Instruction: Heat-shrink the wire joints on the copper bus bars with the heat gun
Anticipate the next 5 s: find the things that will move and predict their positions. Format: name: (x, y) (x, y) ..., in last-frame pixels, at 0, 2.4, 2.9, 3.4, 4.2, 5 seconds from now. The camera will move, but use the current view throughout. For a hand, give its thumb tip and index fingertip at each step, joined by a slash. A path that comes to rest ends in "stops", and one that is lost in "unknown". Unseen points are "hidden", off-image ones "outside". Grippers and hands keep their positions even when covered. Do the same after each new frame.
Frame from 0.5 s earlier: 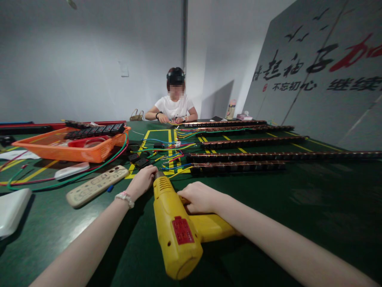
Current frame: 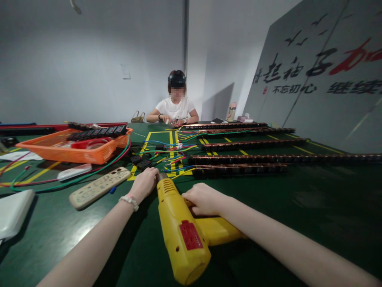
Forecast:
yellow heat gun: (184, 227) (204, 223) (205, 223) (204, 222) stops
right hand: (191, 209)/(188, 204) (210, 204)/(207, 203) (209, 205)/(207, 204) (208, 204)/(203, 198) (207, 202)/(186, 177) (205, 204)/(186, 176)

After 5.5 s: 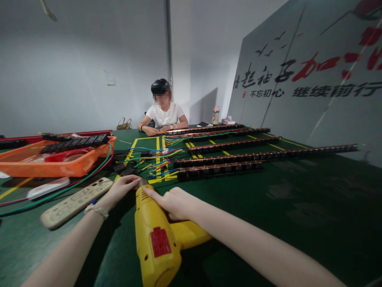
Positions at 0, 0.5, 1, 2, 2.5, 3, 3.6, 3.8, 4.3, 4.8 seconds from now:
yellow heat gun: (159, 234) (159, 234) (159, 234) (199, 217) (201, 216) (192, 219) (166, 228) (161, 230) (161, 232) (171, 229)
right hand: (166, 214)/(146, 188) (167, 214)/(145, 188) (169, 214)/(147, 188) (204, 200)/(185, 177) (204, 198)/(185, 177) (197, 200)/(178, 178) (173, 210)/(153, 186) (168, 211)/(148, 187) (170, 211)/(149, 187) (179, 208)/(157, 185)

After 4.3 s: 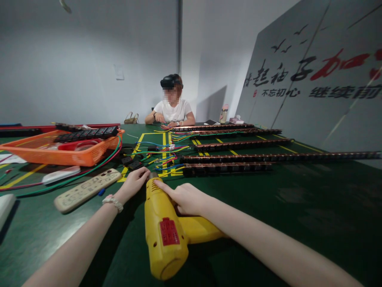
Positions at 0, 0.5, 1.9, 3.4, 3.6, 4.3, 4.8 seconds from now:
yellow heat gun: (167, 226) (177, 224) (164, 223) (201, 210) (198, 213) (155, 222) (157, 221)
right hand: (176, 206)/(156, 181) (185, 204)/(164, 179) (174, 203)/(155, 178) (210, 194)/(192, 171) (205, 196)/(188, 172) (166, 203)/(150, 178) (169, 203)/(151, 178)

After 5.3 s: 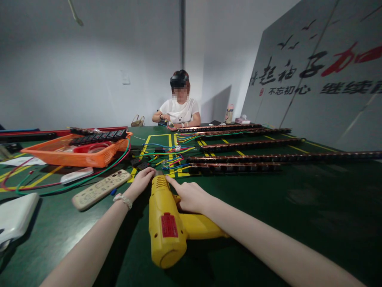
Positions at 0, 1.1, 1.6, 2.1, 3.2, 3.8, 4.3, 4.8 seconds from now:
yellow heat gun: (168, 219) (202, 213) (173, 227) (170, 228) (206, 216) (167, 224) (180, 222) (212, 210)
right hand: (178, 203)/(167, 175) (209, 198)/(206, 197) (181, 208)/(181, 204) (180, 208)/(179, 204) (210, 199)/(209, 200) (178, 206)/(177, 203) (189, 204)/(188, 202) (219, 194)/(217, 197)

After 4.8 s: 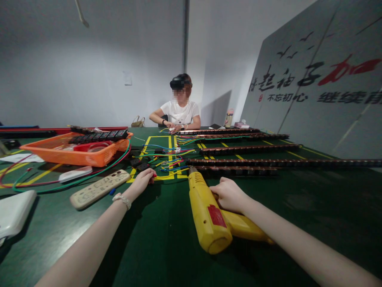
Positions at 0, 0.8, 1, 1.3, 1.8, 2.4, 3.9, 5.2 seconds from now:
yellow heat gun: (211, 213) (176, 224) (165, 224) (166, 226) (205, 212) (202, 216) (206, 210) (173, 224)
right hand: (218, 197)/(216, 200) (185, 205)/(183, 202) (176, 207)/(175, 203) (178, 207)/(176, 203) (212, 197)/(211, 198) (209, 199)/(207, 200) (213, 196)/(211, 198) (181, 208)/(180, 205)

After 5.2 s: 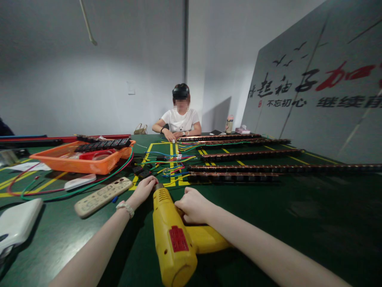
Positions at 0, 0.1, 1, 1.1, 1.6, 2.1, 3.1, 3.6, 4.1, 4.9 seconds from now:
yellow heat gun: (175, 233) (176, 233) (219, 223) (218, 223) (218, 226) (217, 226) (217, 226) (199, 228) (170, 223) (202, 222)
thin colored bus bar wires: (167, 180) (167, 179) (179, 177) (180, 177) (184, 177) (182, 177) (176, 177) (170, 174) stops
left hand: (157, 180)/(158, 184) (156, 180)/(158, 184) (177, 180)/(174, 176) (178, 180)/(175, 177) (181, 180)/(180, 181) (178, 182)/(182, 178) (172, 175)/(166, 183) (163, 169)/(162, 176) stops
right hand: (182, 216)/(182, 213) (183, 216)/(183, 212) (221, 206)/(219, 209) (221, 206)/(219, 210) (222, 207)/(219, 210) (223, 208)/(220, 210) (222, 207)/(219, 208) (207, 208)/(204, 207) (182, 205)/(176, 191) (211, 204)/(209, 204)

